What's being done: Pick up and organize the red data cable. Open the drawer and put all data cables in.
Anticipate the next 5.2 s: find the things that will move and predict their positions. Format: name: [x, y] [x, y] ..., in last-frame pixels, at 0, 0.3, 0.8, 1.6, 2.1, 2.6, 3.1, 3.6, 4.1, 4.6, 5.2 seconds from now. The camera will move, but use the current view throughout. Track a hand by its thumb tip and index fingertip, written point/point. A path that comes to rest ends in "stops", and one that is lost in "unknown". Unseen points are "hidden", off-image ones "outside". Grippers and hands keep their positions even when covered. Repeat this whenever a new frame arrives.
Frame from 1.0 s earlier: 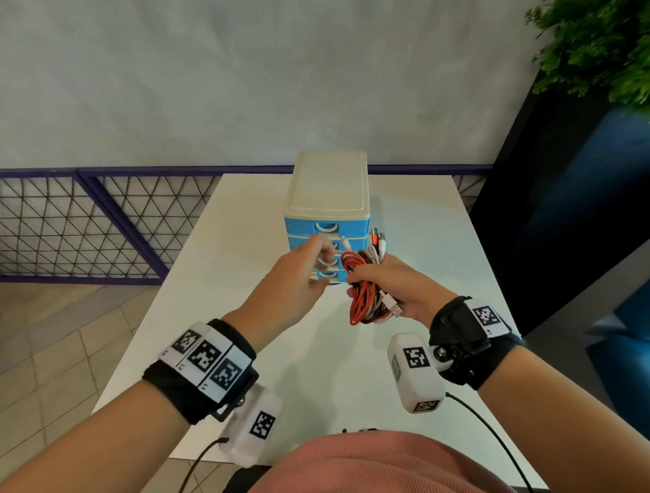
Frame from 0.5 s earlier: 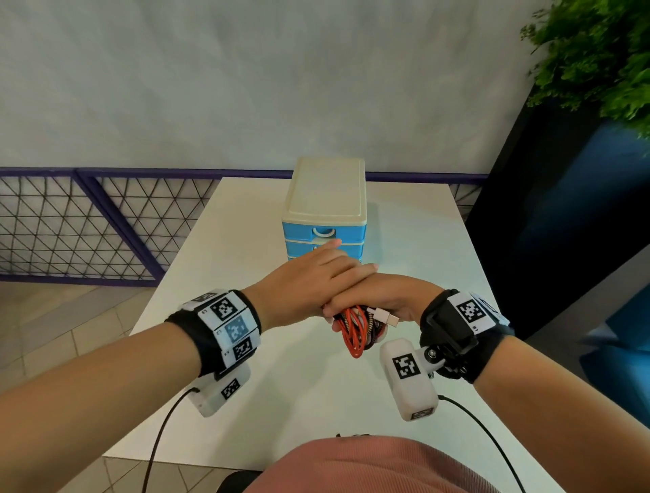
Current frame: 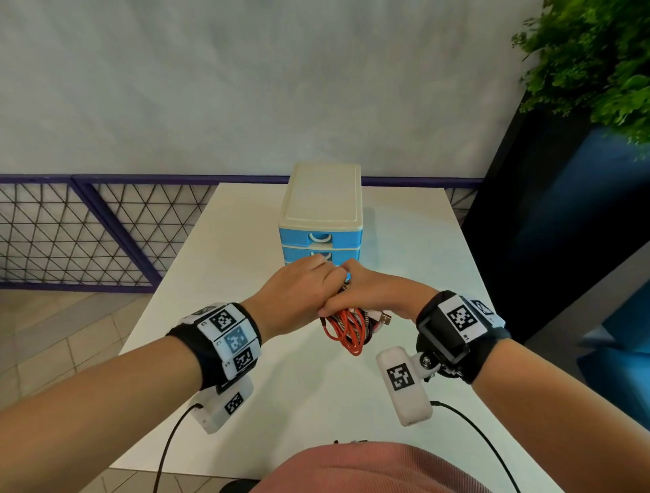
bundle of red, white and black data cables: [350, 323] [326, 288] [315, 289] [317, 266] [320, 264] [342, 243] [336, 261] [325, 247] [315, 246] [315, 255] [314, 253]
blue plastic drawer with white handle: [320, 238] [320, 238] [320, 238] [319, 236] [312, 241] [316, 266] [311, 266] stops
left hand: [325, 297]/[332, 289] [311, 287]/[314, 270] [313, 316]/[312, 312] [300, 216]/[301, 217] [292, 224]/[301, 220] [298, 284]/[301, 228] [293, 286]/[302, 228] [288, 253]/[301, 227] [307, 259]/[316, 228] [309, 245]/[320, 225] [310, 275]/[302, 217]
right hand: [317, 316]/[331, 282] [315, 314]/[326, 264] [339, 307]/[317, 243] [334, 270]/[322, 235] [334, 285]/[330, 268] [352, 262]/[364, 252] [341, 278]/[357, 265] [335, 267]/[346, 257] [302, 260]/[336, 240] [321, 269]/[319, 234] [325, 272]/[301, 244]

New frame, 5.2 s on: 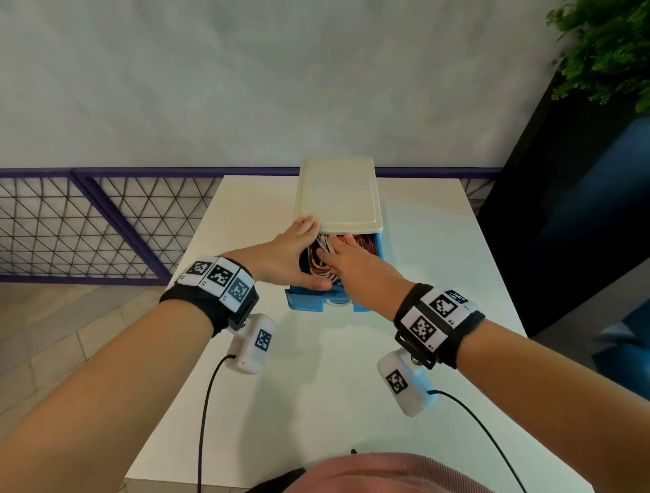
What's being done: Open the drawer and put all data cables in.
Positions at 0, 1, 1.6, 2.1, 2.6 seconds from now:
bundle of red, white and black data cables: [330, 257] [336, 249] [326, 256] [325, 243] hidden
blue plastic drawer with white handle: [330, 278] [330, 278] [337, 278] [332, 259] [338, 239]
left hand: [329, 284]/[316, 219] [325, 306]/[319, 222] [324, 305]/[323, 221] [323, 268]/[321, 229] [318, 232]/[316, 227]
right hand: [342, 277]/[316, 248] [335, 281]/[313, 267] [328, 296]/[326, 230] [328, 262]/[322, 223] [353, 233]/[327, 226]

